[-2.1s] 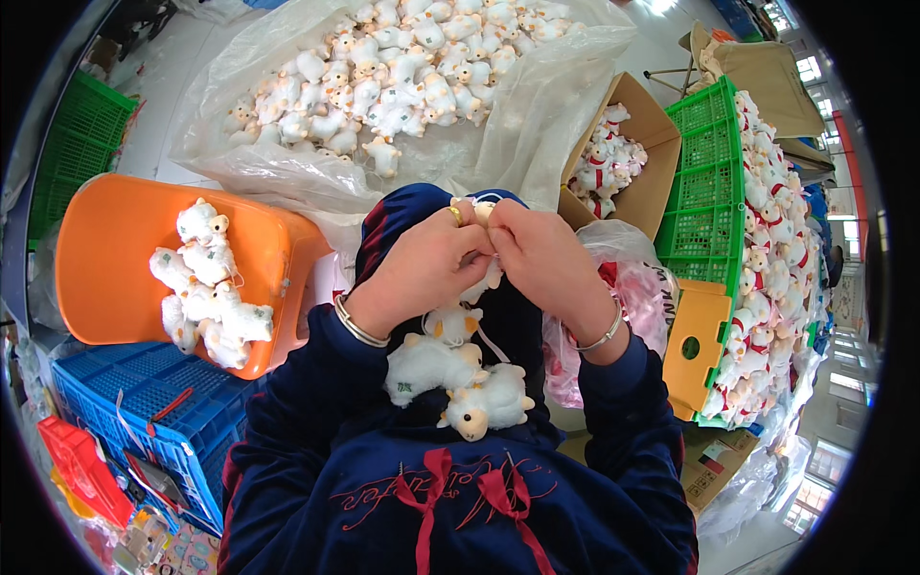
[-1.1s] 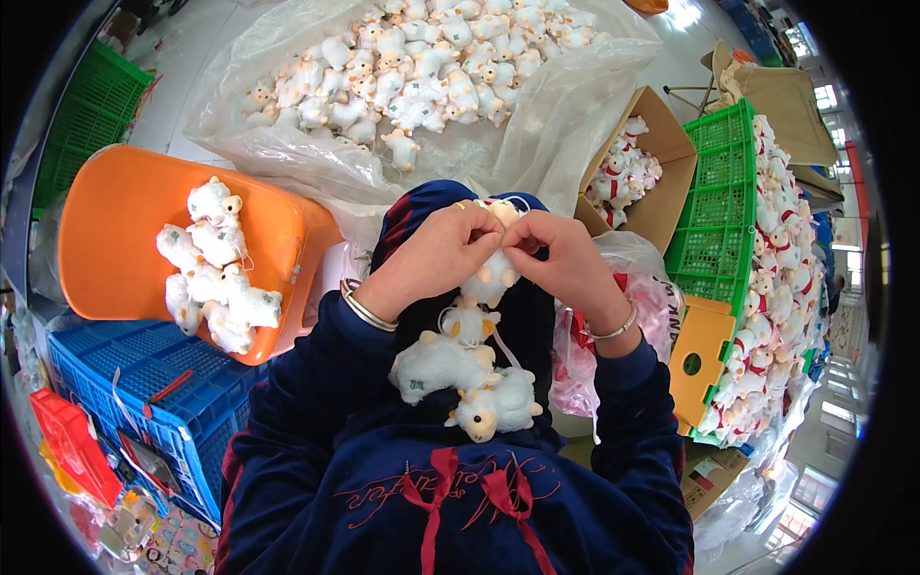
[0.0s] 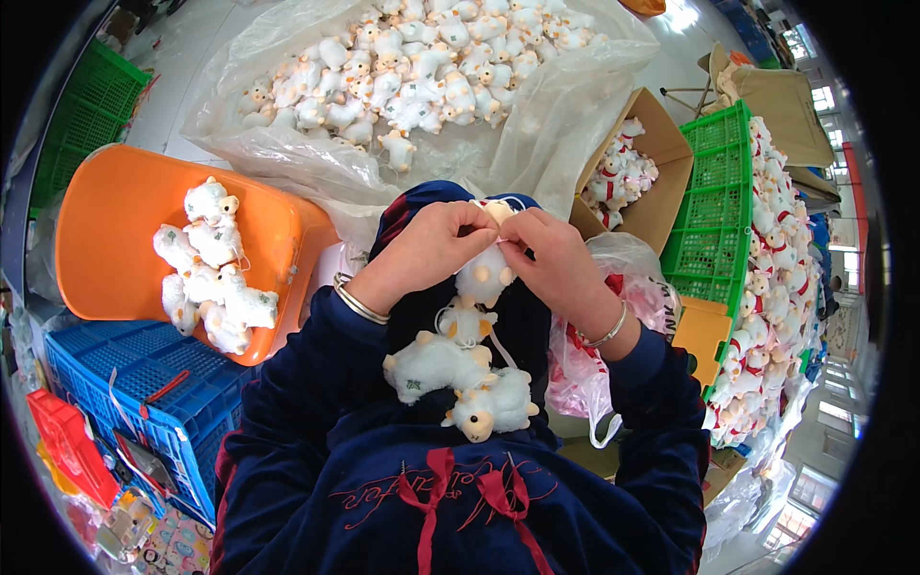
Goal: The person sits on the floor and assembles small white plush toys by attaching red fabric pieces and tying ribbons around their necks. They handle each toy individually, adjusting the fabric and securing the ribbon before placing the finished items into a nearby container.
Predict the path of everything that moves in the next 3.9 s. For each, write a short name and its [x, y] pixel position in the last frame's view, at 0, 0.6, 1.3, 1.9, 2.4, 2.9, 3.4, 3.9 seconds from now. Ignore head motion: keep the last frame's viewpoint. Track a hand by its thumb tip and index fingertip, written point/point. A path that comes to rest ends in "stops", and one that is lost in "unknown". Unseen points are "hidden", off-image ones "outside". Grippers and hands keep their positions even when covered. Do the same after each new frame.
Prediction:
left hand: [491, 235]/[490, 238] [489, 244]/[488, 240] [489, 250]/[489, 241] [475, 244]/[476, 237] [484, 213]/[469, 247] [483, 261]/[471, 260] [481, 267]/[472, 268] [490, 257]/[474, 259]
right hand: [505, 245]/[510, 238] [505, 250]/[510, 243] [501, 254]/[507, 245] [529, 250]/[534, 239] [535, 244]/[530, 231] [515, 255]/[519, 242] [515, 263]/[517, 255] [497, 255]/[504, 254]

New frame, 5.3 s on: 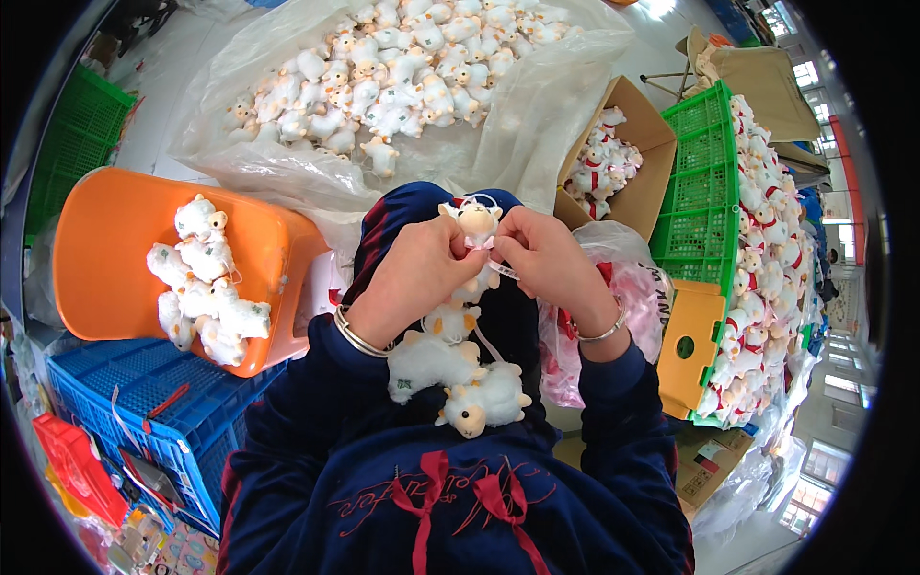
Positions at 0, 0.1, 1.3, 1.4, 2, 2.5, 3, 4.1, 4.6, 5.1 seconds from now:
white plush sheep toy: [476, 247] [476, 245] [479, 248] [478, 249] [472, 257] [469, 250] [471, 250] [491, 246] [630, 174] [630, 174]
red fabric piece with pink ribbon: [482, 244] [481, 244] [492, 255] [488, 253] [478, 264] [472, 257] [477, 259] [497, 262] hidden hidden
left hand: [485, 253]/[457, 257] [483, 254]/[457, 256] [481, 243]/[462, 256] [478, 241]/[463, 254] [463, 259]/[458, 278] [474, 261]/[453, 268] [469, 257]/[458, 269] [461, 305]/[461, 241] [435, 268]/[441, 254] [458, 342]/[447, 302]
right hand: [498, 240]/[498, 247] [497, 244]/[496, 253] [488, 234]/[494, 254] [489, 235]/[494, 255] [499, 245]/[493, 265] [484, 249]/[482, 260] [485, 249]/[484, 262] [495, 268]/[526, 221] [613, 287]/[611, 282] [483, 300]/[486, 285]

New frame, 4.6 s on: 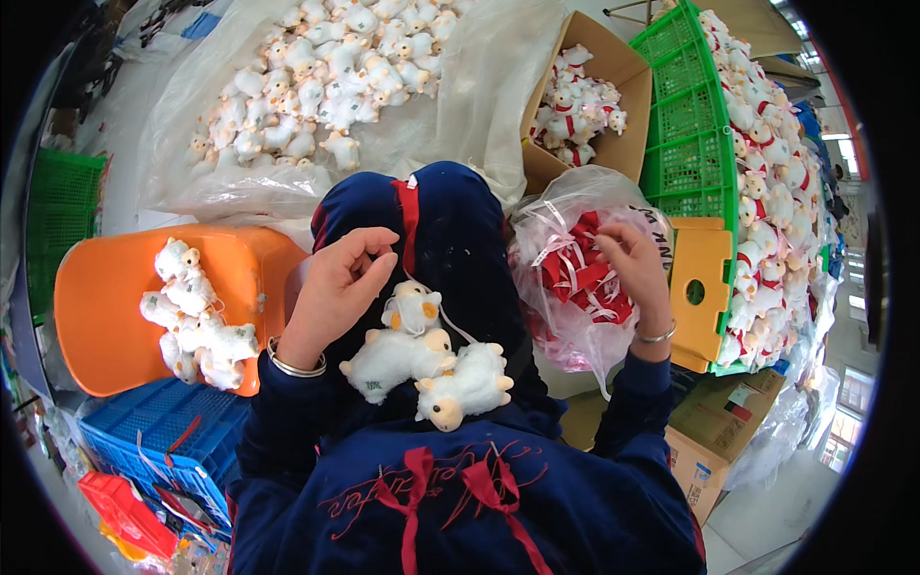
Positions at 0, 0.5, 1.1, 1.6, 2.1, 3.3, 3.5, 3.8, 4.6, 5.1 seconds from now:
white plush sheep toy: [413, 309] [424, 307] [396, 311] [388, 300] [444, 315] [464, 318] [524, 310] [521, 299] [485, 294] [489, 258]
red fabric piece with pink ribbon: [407, 216] [407, 216] [403, 220] [398, 208] [433, 221] [439, 284] [443, 300] [450, 301] [431, 275] [418, 256]
left hand: [388, 260]/[393, 244] [431, 330]/[415, 290] [399, 334]/[382, 277] [371, 320]/[355, 254] [420, 340]/[457, 287] [425, 284]/[440, 279] [409, 254]/[426, 248] [452, 270]/[465, 281] [460, 269]/[455, 255] [443, 261]/[449, 243]
right hand: [600, 240]/[598, 233] [443, 284]/[445, 266] [420, 247]/[425, 242] [402, 222]/[415, 235] [469, 224]/[463, 202] [474, 357]/[467, 301] [540, 343]/[490, 281] [549, 319]/[496, 258] [504, 322]/[455, 244] [496, 284]/[469, 214]

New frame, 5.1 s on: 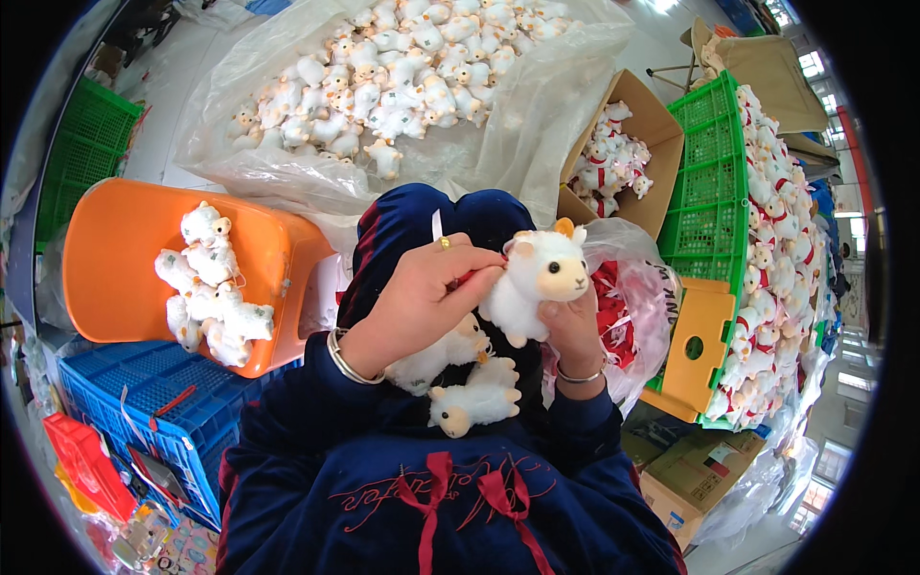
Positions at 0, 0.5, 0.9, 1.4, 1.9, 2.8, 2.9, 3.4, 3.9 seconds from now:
white plush sheep toy: [535, 283] [460, 258] [443, 250] [445, 252] [449, 253] [454, 254] [453, 254] [456, 256] [454, 264]
red fabric piece with pink ribbon: [482, 269] [426, 258] [484, 258] [483, 254] [484, 249] [473, 243] [472, 240] [465, 237] [444, 236]
left hand: [490, 279]/[498, 264] [463, 266]/[457, 245] [440, 255]/[451, 232] [441, 253]/[454, 236] [445, 265]/[414, 266] [449, 257]/[432, 253] [447, 256]/[432, 252] [452, 243]/[452, 244] [458, 225]/[457, 223]
right hand: [536, 307]/[517, 242] [489, 253]/[480, 234] [516, 243]/[523, 237] [494, 261]/[491, 252] [483, 253]/[486, 247] [465, 258]/[470, 250] [461, 255]/[466, 245] [469, 263]/[471, 252] [459, 264]/[457, 256]

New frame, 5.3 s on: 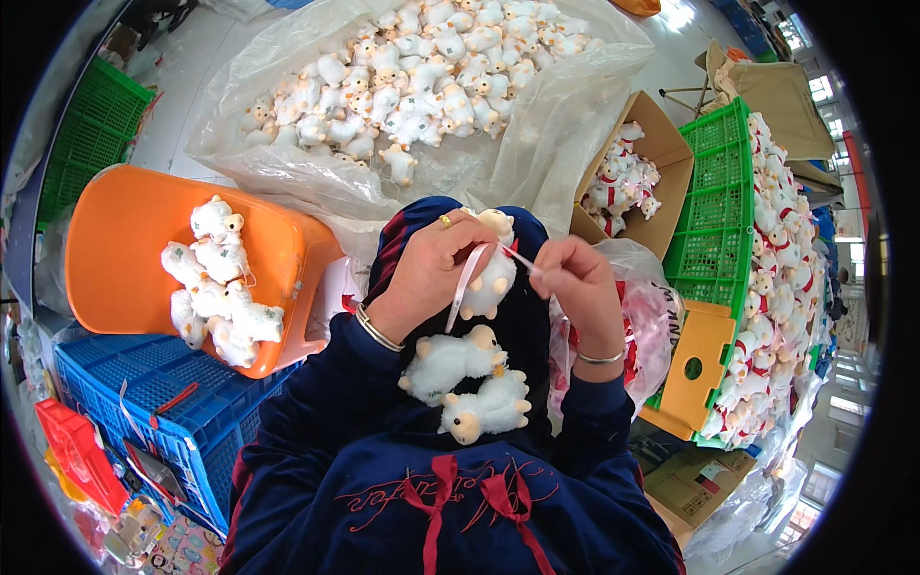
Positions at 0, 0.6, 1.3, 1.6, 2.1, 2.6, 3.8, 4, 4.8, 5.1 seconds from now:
red fabric piece with pink ribbon: [489, 249] [484, 249] [497, 253] [504, 254] [493, 252] [489, 263] [506, 255] stops
left hand: [491, 254]/[492, 243] [489, 251]/[489, 237] [486, 258]/[490, 252] [484, 261]/[487, 254] [474, 268]/[479, 260] [478, 274]/[491, 268] [495, 260]/[497, 255] stops
right hand: [541, 286]/[539, 276] [500, 268]/[496, 261] [503, 260]/[506, 256] [522, 246]/[518, 253] [518, 227]/[517, 237] [481, 261]/[488, 249] [522, 238]/[514, 250] [545, 231]/[532, 242] [517, 256]/[517, 278] [512, 273]/[516, 285]

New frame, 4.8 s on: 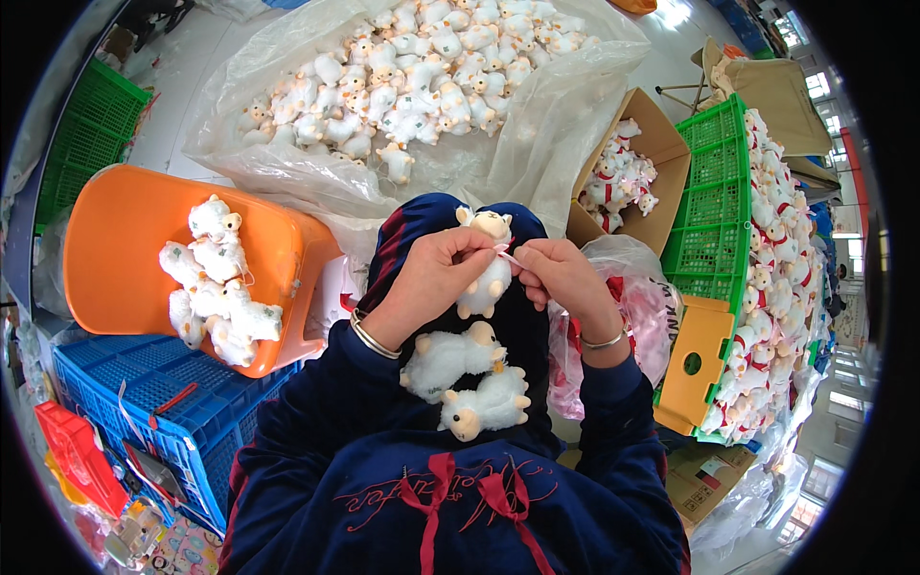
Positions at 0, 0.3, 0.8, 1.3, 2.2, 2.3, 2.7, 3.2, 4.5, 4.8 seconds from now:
right hand: [515, 252]/[515, 274] [510, 269]/[514, 281] [515, 259]/[507, 262] [508, 244]/[501, 236] [505, 250]/[501, 245] [505, 252]/[502, 248] [507, 258]/[500, 253] [505, 255]/[499, 251] [509, 247]/[509, 234] [516, 265]/[518, 263]

